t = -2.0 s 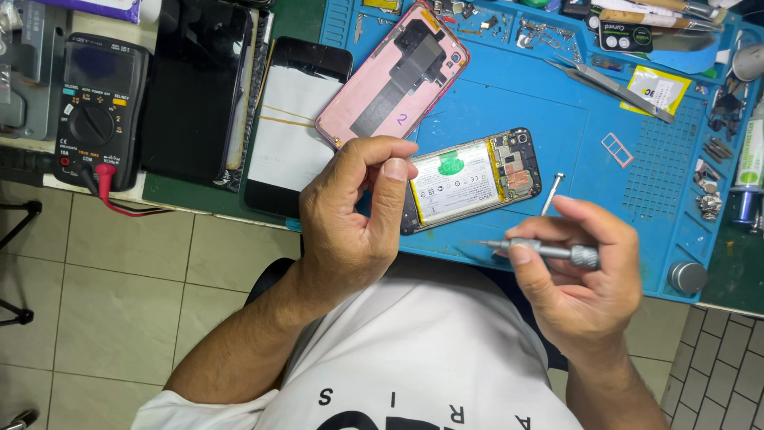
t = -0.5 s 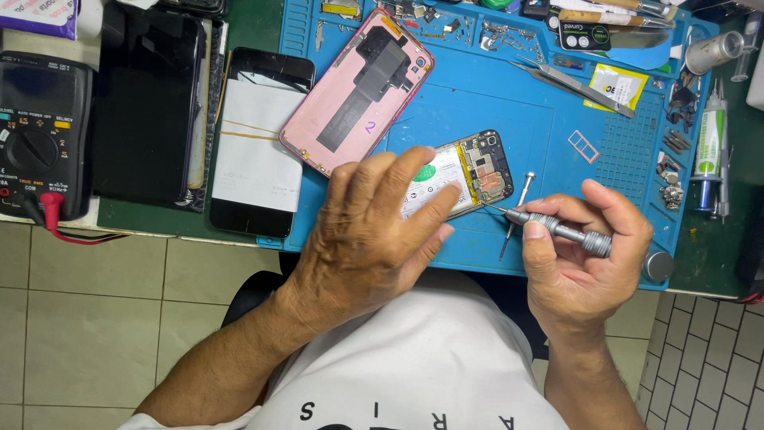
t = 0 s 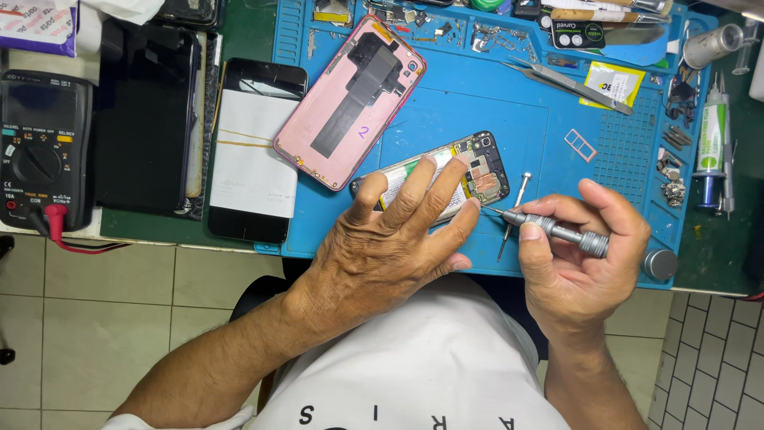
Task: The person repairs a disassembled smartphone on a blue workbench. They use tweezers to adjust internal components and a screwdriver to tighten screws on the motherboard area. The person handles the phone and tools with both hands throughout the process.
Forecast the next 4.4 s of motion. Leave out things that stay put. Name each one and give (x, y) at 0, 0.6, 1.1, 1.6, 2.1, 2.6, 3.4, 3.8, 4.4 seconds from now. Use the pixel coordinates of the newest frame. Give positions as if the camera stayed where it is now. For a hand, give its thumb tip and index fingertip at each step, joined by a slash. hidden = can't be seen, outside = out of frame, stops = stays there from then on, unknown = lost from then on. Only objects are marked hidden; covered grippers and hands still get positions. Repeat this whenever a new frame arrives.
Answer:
silver precision screwdriver: (552, 227) (553, 226) (552, 224) (551, 226) (542, 214) (512, 202) stops
left hand: (476, 252)/(470, 201) (476, 253)/(467, 195) (453, 239)/(449, 186) (450, 240)/(446, 187) (450, 240)/(447, 189) (448, 241)/(441, 190) stops
right hand: (530, 224)/(588, 191) (533, 222)/(589, 189) (531, 218)/(586, 185) (531, 221)/(586, 187) (519, 207)/(558, 164) (511, 216)/(487, 150) (507, 216)/(482, 161) (502, 214)/(486, 141) (487, 217)/(492, 175)

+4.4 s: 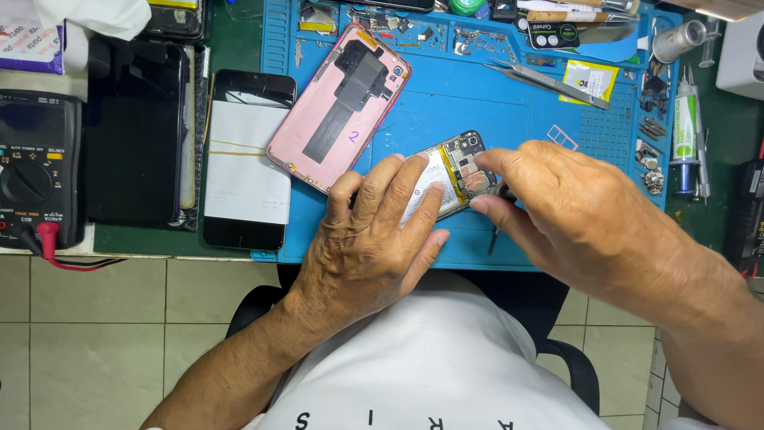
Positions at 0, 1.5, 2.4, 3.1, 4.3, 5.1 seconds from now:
silver precision screwdriver: (503, 191) (551, 147) (539, 199) (538, 201) (541, 206) (515, 188)
right hand: (483, 209)/(485, 169) (527, 141)/(550, 110) (519, 196)/(543, 173) (515, 207)/(543, 193) (517, 206)/(549, 195) (484, 205)/(488, 147)

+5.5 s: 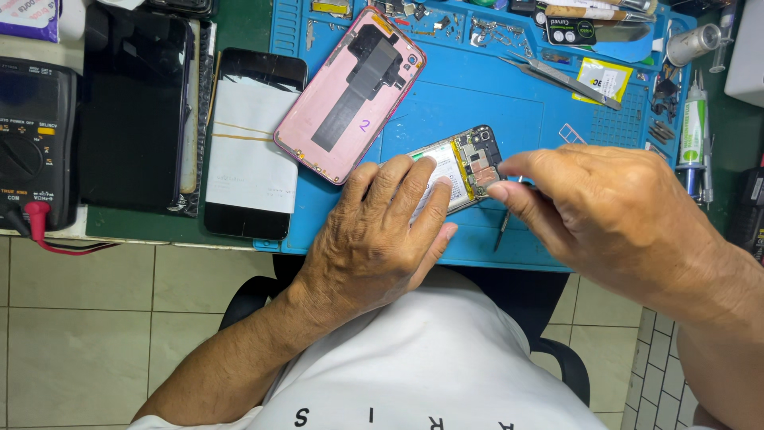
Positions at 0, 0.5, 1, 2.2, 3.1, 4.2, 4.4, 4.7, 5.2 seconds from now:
silver precision screwdriver: (521, 180) (517, 189) (520, 187) (517, 189) (495, 78) (546, 167) (540, 165) stops
right hand: (496, 194)/(512, 175) (497, 205)/(496, 146) (501, 206)/(499, 140) (492, 206)/(496, 166) (464, 79)/(486, 57) (521, 170)/(546, 156) (514, 166)/(541, 157) stops

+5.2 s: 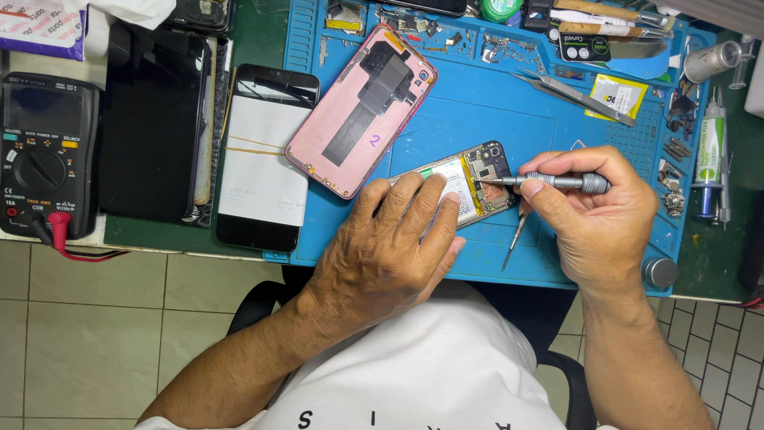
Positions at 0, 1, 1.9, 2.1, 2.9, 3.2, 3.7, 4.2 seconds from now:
silver precision screwdriver: (548, 182) (552, 178) (520, 164) (520, 167) (509, 168) (507, 167) (513, 164) (511, 162)
right hand: (524, 182)/(549, 172) (526, 161)/(543, 166) (490, 172)/(496, 119) (493, 170)/(504, 135) (488, 188)/(481, 128) (490, 183)/(482, 122) (488, 174)/(495, 130) (489, 173)/(497, 128)

